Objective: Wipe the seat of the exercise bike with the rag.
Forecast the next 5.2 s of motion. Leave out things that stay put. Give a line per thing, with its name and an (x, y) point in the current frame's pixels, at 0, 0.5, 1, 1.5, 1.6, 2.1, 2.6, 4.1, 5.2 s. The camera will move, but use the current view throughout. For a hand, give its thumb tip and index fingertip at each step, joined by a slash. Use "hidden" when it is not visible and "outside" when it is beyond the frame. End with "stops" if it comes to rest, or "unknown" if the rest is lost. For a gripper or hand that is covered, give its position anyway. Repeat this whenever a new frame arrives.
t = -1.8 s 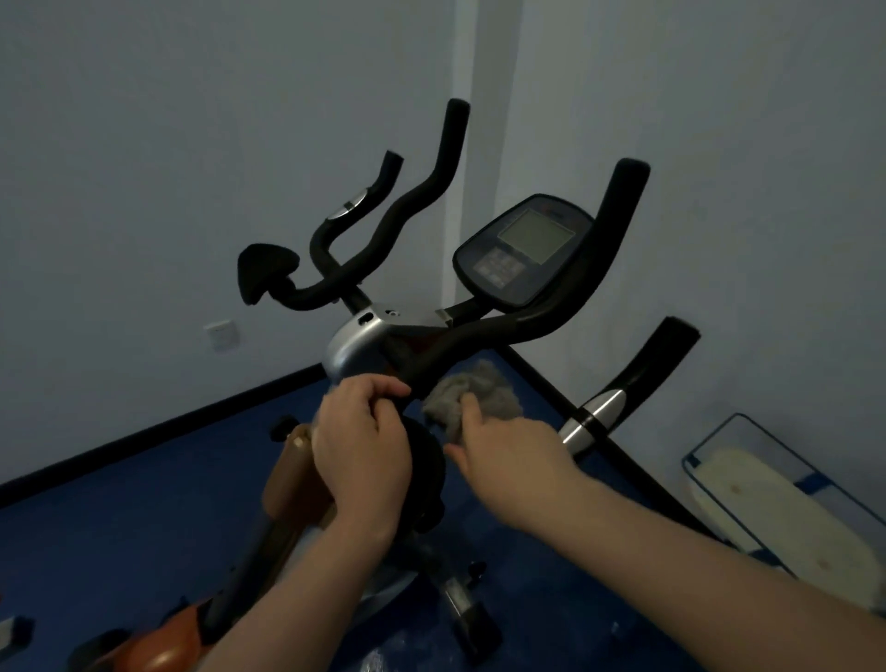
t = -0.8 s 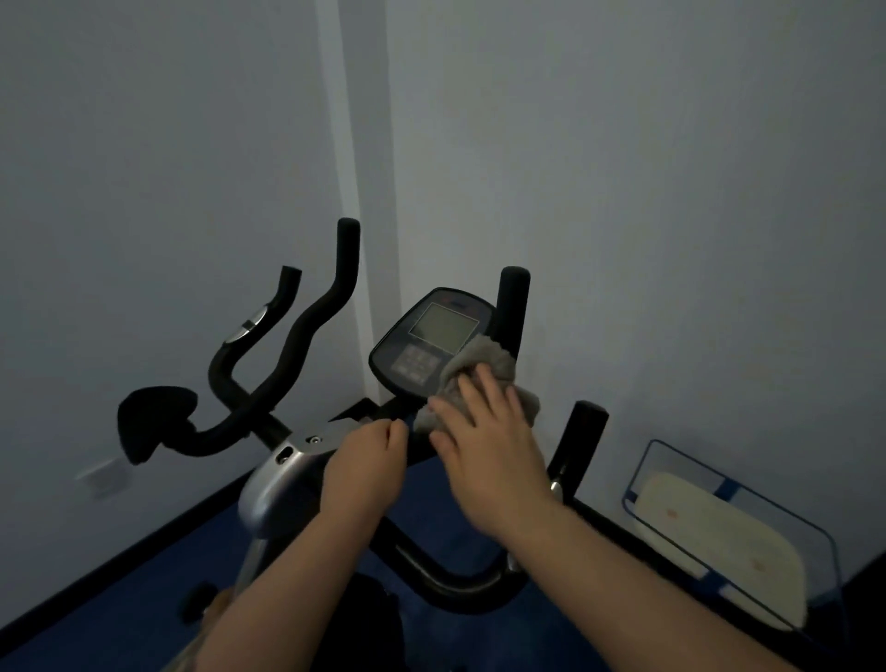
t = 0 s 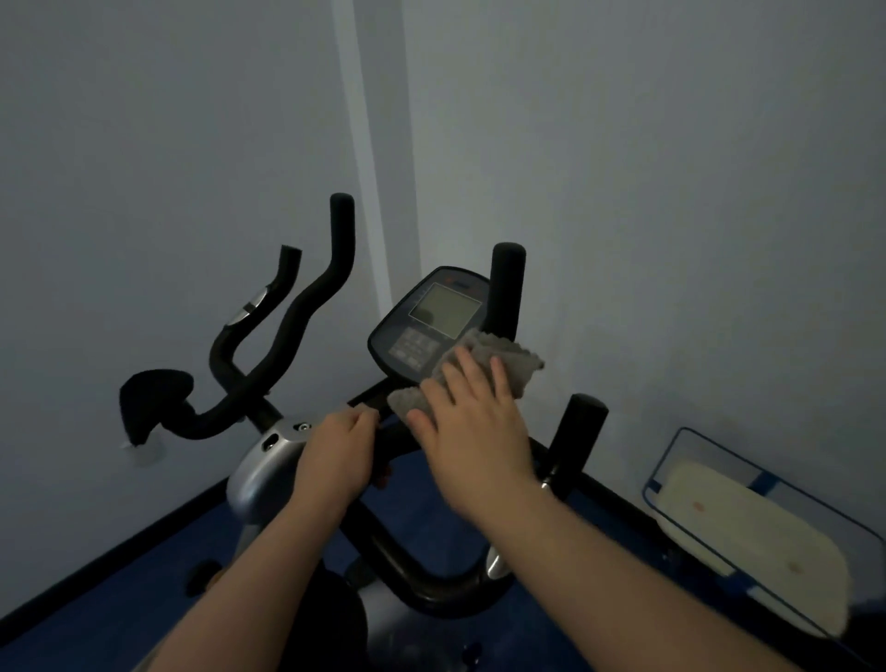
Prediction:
grey cleaning rag: (478, 367) (477, 375) (446, 391) (461, 393) (432, 401) (550, 332) (473, 252) (494, 336) (490, 343)
left hand: (371, 417)/(385, 446) (374, 413)/(388, 444) (372, 423)/(382, 454) (362, 388)/(394, 412) (362, 390)/(392, 415) (425, 382)/(419, 415) (415, 378)/(424, 408) (419, 378)/(423, 412) (387, 368)/(410, 387)
right hand: (407, 402)/(422, 364) (407, 396)/(425, 374) (387, 439)/(398, 395) (419, 414)/(429, 389) (444, 370)/(438, 375) (629, 289)/(589, 287) (486, 241)/(471, 224) (481, 331)/(523, 294) (481, 351)/(520, 299)

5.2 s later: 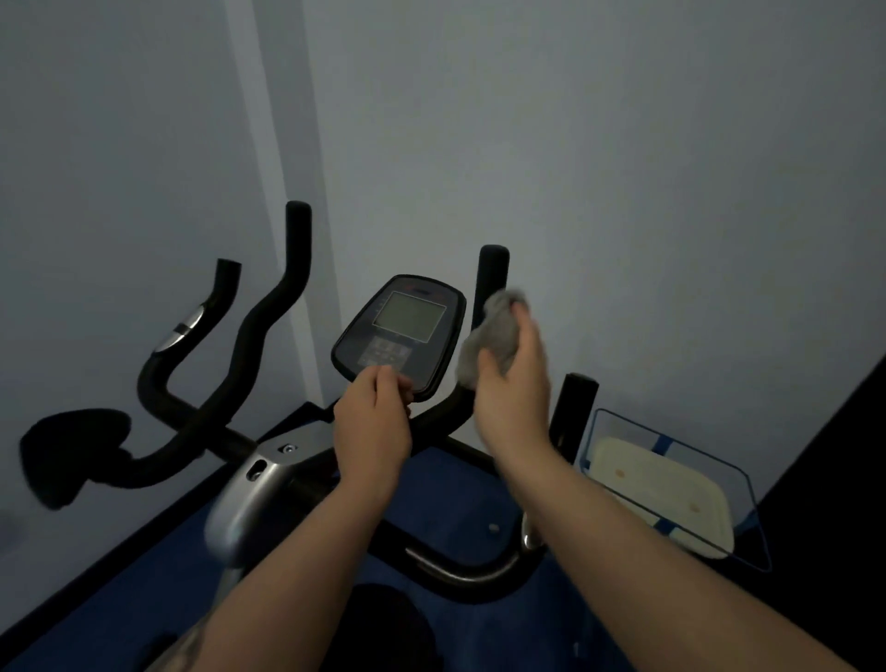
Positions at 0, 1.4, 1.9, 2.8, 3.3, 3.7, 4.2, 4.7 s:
grey cleaning rag: (490, 337) (482, 348) (499, 357) (368, 466) (429, 570) (416, 562) (430, 577) (411, 553)
left hand: (386, 372)/(413, 388) (358, 422)/(386, 442) (369, 417)/(387, 449) (314, 489)/(331, 469) (345, 566)/(357, 542) (340, 572)/(345, 600) (356, 561)/(352, 591) (346, 562)/(350, 614)
right hand: (484, 345)/(513, 295) (476, 368)/(491, 318) (505, 338)/(492, 334) (409, 485)/(352, 454) (455, 627)/(406, 594) (425, 590)/(402, 545) (441, 596)/(411, 544) (423, 565)/(419, 532)

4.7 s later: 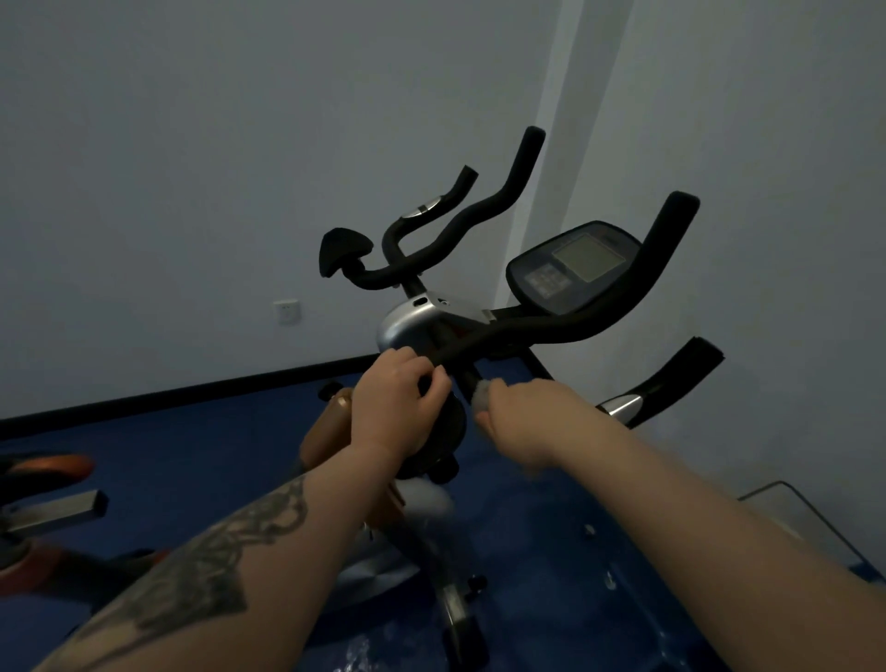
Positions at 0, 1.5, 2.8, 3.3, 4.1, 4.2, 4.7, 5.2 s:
grey cleaning rag: (483, 402) (471, 382) (480, 388) (478, 396) (480, 380) (483, 409) (490, 427) (536, 423)
left hand: (439, 367)/(426, 395) (436, 369)/(423, 397) (434, 367)/(421, 399) (436, 367)/(422, 396) (435, 366)/(420, 397) (434, 367)/(422, 398) (434, 367)/(420, 399) (472, 378)/(452, 408)
right hand: (486, 410)/(497, 397) (463, 394)/(490, 379) (472, 411)/(487, 392) (473, 405)/(499, 392) (480, 402)/(479, 376) (484, 421)/(507, 402) (491, 446)/(499, 401) (516, 419)/(550, 436)

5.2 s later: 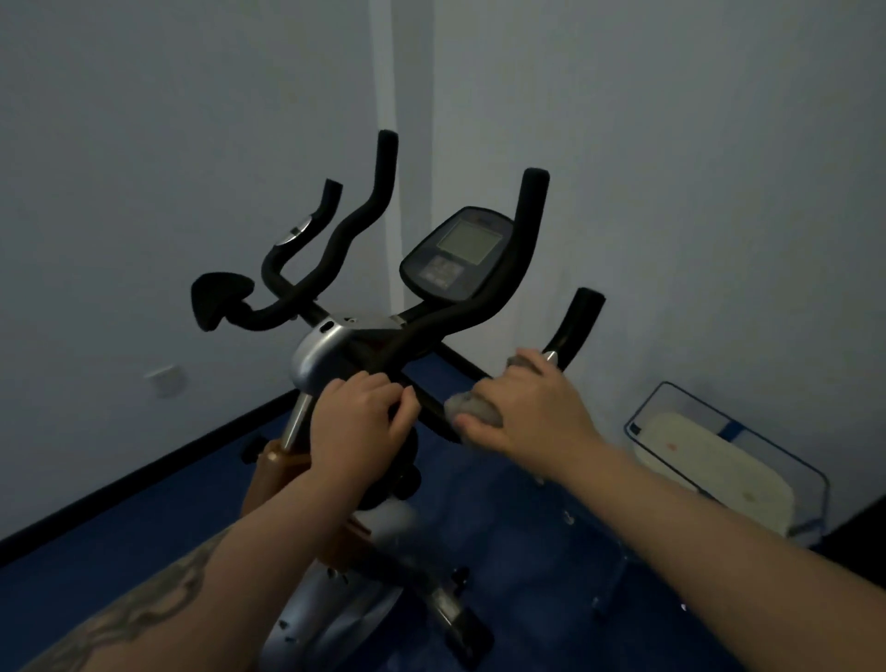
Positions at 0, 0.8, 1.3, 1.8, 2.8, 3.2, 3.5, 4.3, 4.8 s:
grey cleaning rag: (478, 406) (428, 393) (423, 381) (418, 386) (518, 363) (510, 383) (500, 382) (579, 302) (556, 325)
left hand: (406, 385)/(396, 420) (399, 383)/(393, 417) (397, 384)/(391, 421) (384, 381)/(382, 419) (395, 377)/(384, 427) (431, 378)/(409, 430) stops
right hand: (461, 409)/(493, 413) (428, 403)/(436, 396) (433, 398)/(429, 373) (410, 397)/(425, 379) (511, 341)/(534, 360) (502, 361)/(523, 375) (482, 394)/(490, 405) (568, 288)/(591, 286) (520, 336)/(578, 306)

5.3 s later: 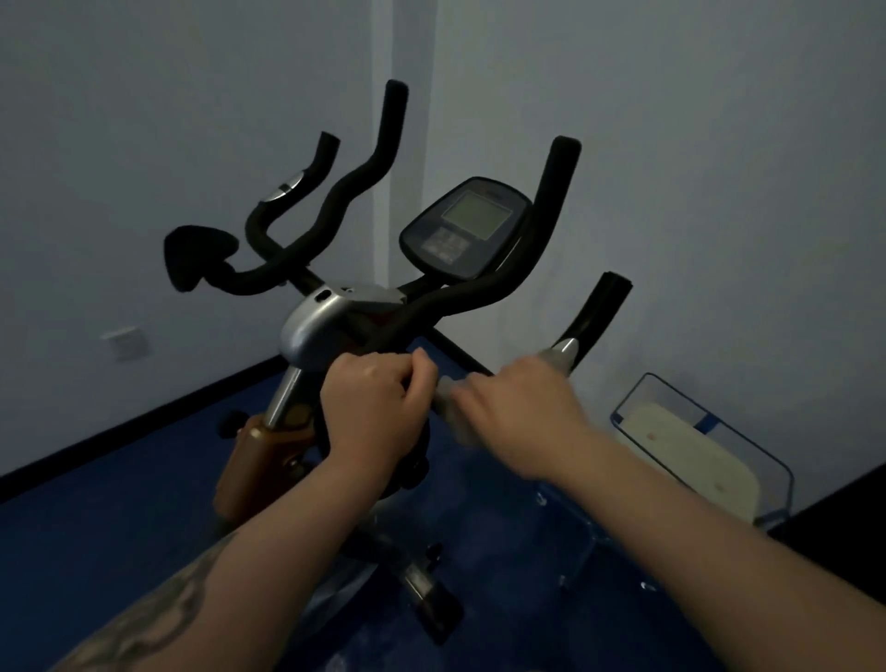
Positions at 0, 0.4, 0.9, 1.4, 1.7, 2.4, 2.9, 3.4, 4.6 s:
grey cleaning rag: (464, 405) (435, 394) (425, 381) (428, 387) (417, 367) (442, 394) (430, 383) (427, 378) (495, 393)
left hand: (415, 346)/(412, 401) (387, 342)/(388, 376) (379, 348)/(382, 381) (379, 349)/(380, 382) (378, 347)/(381, 382) (382, 347)/(386, 384) (383, 347)/(386, 384) (385, 348)/(388, 386) (418, 361)/(410, 399)
right hand: (483, 413)/(480, 400) (437, 401)/(434, 382) (426, 397)/(441, 379) (423, 405)/(445, 379) (422, 399)/(402, 359) (440, 395)/(467, 393) (429, 390)/(448, 379) (424, 385)/(443, 369) (482, 398)/(509, 404)

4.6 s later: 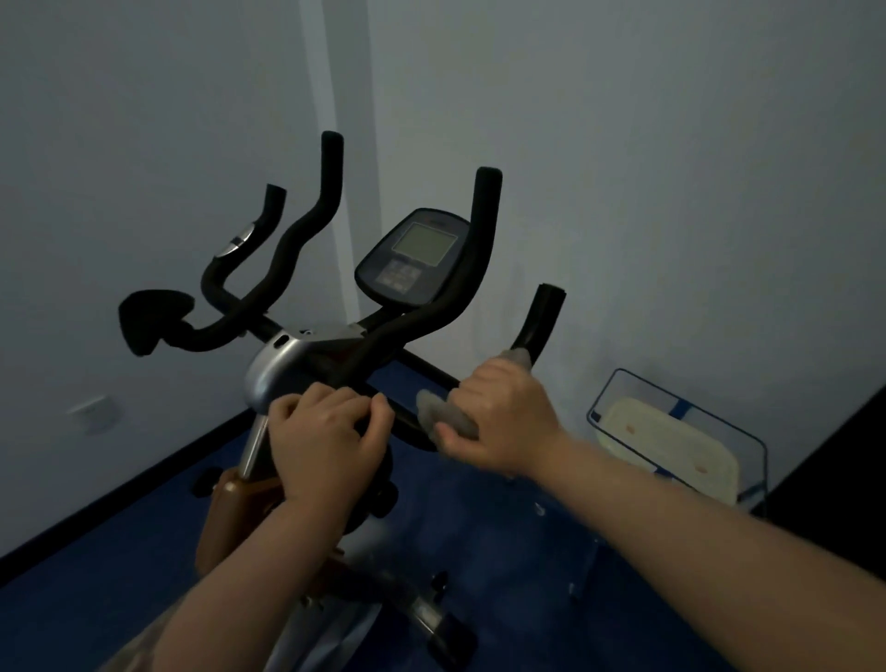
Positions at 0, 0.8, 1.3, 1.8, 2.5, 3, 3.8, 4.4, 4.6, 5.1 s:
grey cleaning rag: (454, 412) (519, 300) (533, 316) (512, 356) (517, 340) (513, 360) (488, 354) (463, 409) (486, 384) (478, 378)
right hand: (442, 419)/(470, 420) (516, 301)/(525, 285) (531, 318)/(564, 296) (501, 343)/(523, 338) (521, 317)/(538, 320) (498, 343)/(519, 347) (524, 305)/(537, 313) (479, 366)/(516, 361) (525, 308)/(538, 317) (473, 375)/(475, 342)

